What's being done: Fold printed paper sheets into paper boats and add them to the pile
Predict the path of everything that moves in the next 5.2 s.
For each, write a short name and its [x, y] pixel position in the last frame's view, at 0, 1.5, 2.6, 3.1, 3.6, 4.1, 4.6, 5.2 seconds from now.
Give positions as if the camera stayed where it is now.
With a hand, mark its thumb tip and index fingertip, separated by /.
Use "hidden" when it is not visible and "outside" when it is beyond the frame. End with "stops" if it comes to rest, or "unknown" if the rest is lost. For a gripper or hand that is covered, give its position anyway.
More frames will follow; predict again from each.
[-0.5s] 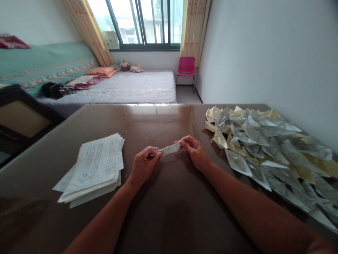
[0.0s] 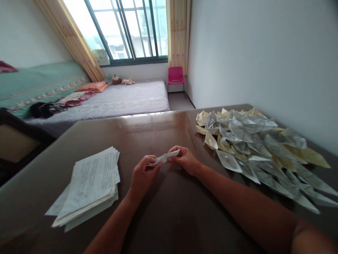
white printed paper boat: [163, 158] [178, 173] [283, 114] hidden hidden hidden hidden hidden
left hand: [161, 164]/[155, 165] [167, 177]/[171, 176] [169, 174]/[172, 164] [104, 178]/[107, 167] [104, 198]/[101, 189] [105, 192]/[102, 188] [108, 185]/[106, 179] [101, 192]/[95, 190]
right hand: [168, 161]/[169, 156] [189, 175]/[188, 170] [280, 122]/[276, 122] [227, 148]/[222, 145] [171, 195]/[168, 194] [175, 193]/[173, 192] [176, 196]/[173, 196] [176, 197]/[173, 197]

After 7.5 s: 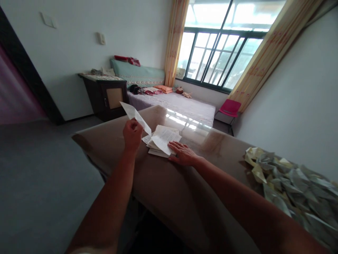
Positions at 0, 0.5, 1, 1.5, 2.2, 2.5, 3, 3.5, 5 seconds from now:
white printed paper sheet: [136, 117] [158, 104] [213, 167] [216, 166] [215, 163] [214, 164] [214, 164] [215, 162] [218, 164]
left hand: [141, 125]/[139, 125] [171, 130]/[171, 128] [216, 182]/[217, 178] unknown
right hand: [170, 160]/[168, 144] [178, 162]/[178, 146] [221, 180]/[215, 166] [227, 178]/[223, 179] [223, 172]/[221, 165] [224, 173]/[219, 169] [224, 173]/[220, 169] [224, 173]/[221, 168] [225, 177]/[225, 178]

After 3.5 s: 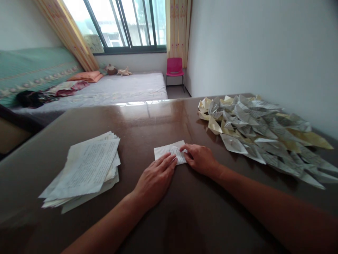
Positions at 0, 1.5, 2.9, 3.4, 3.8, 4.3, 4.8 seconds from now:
white printed paper sheet: [170, 153] [172, 154] [175, 161] [176, 160] [174, 161] stops
left hand: [172, 172]/[179, 161] [163, 168]/[166, 161] [159, 181]/[168, 174] [159, 181]/[167, 174] [165, 179]/[170, 165] [174, 195]/[176, 170] [172, 193]/[173, 171]
right hand: [186, 154]/[181, 150] [187, 163]/[187, 163] [180, 157]/[187, 160] [179, 156]/[188, 159] [179, 157]/[187, 159] [181, 155]/[179, 147] [179, 197]/[180, 163]

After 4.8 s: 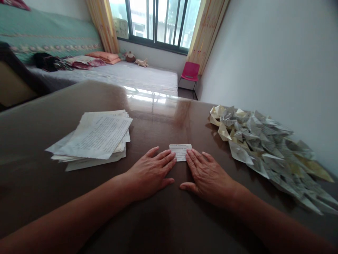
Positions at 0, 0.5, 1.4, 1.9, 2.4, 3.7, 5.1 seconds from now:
white printed paper sheet: [181, 152] [183, 151] [189, 160] [177, 152] [177, 153] [178, 152] [179, 161]
left hand: [175, 180]/[178, 161] [173, 167]/[167, 161] [173, 161]/[177, 156] [176, 165]/[176, 163] [168, 168]/[173, 168] [169, 169]/[176, 166] [177, 179]/[179, 177]
right hand: [180, 186]/[185, 156] [188, 156]/[190, 139] [191, 147]/[189, 138] [184, 177]/[181, 161] [185, 165]/[190, 171] [185, 161]/[186, 158] [191, 156]/[184, 158]

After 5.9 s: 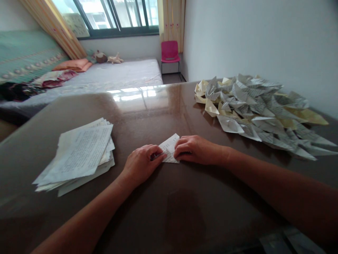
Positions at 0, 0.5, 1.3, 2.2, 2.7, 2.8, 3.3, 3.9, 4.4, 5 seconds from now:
white printed paper sheet: [170, 149] [170, 149] [167, 149] [168, 151] [167, 150] [167, 150] [167, 142] [170, 145] [182, 163] [176, 156]
left hand: [164, 155]/[161, 157] [163, 153]/[160, 155] [161, 169]/[171, 164] [159, 159]/[163, 147] [162, 161]/[165, 145] [163, 162]/[165, 145] [157, 156]/[151, 130] [147, 149]/[152, 133] [171, 179]/[179, 160] [166, 162]/[171, 157]
right hand: [180, 159]/[176, 160] [180, 165]/[175, 165] [180, 166]/[174, 165] [172, 159]/[173, 146] [171, 155]/[167, 126] [171, 155]/[166, 126] [172, 149]/[169, 145] [175, 152]/[170, 140] [176, 155]/[169, 150] [178, 163]/[170, 151]

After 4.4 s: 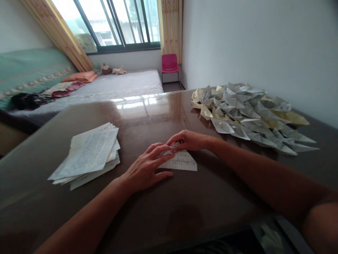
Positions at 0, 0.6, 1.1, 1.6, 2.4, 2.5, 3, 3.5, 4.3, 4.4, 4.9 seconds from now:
white printed paper sheet: [179, 159] [174, 153] [169, 156] [167, 154] [167, 156] [167, 155] [170, 155] stops
left hand: [170, 172]/[176, 155] [165, 159]/[169, 155] [164, 164]/[169, 154] [163, 155]/[165, 153] [166, 166]/[166, 157] [167, 168]/[166, 157] [161, 154]/[163, 155] [161, 157]/[167, 150] [155, 166]/[165, 158] [153, 166]/[162, 159] [157, 159]/[158, 160]
right hand: [174, 152]/[168, 149] [176, 159]/[168, 149] [177, 168]/[170, 155] [174, 165]/[169, 154] [177, 160]/[176, 157] [176, 159]/[177, 158] [177, 151]/[177, 153] [177, 151]/[180, 150] [182, 161]/[179, 160] [187, 162]/[185, 162] [173, 156]/[177, 147]

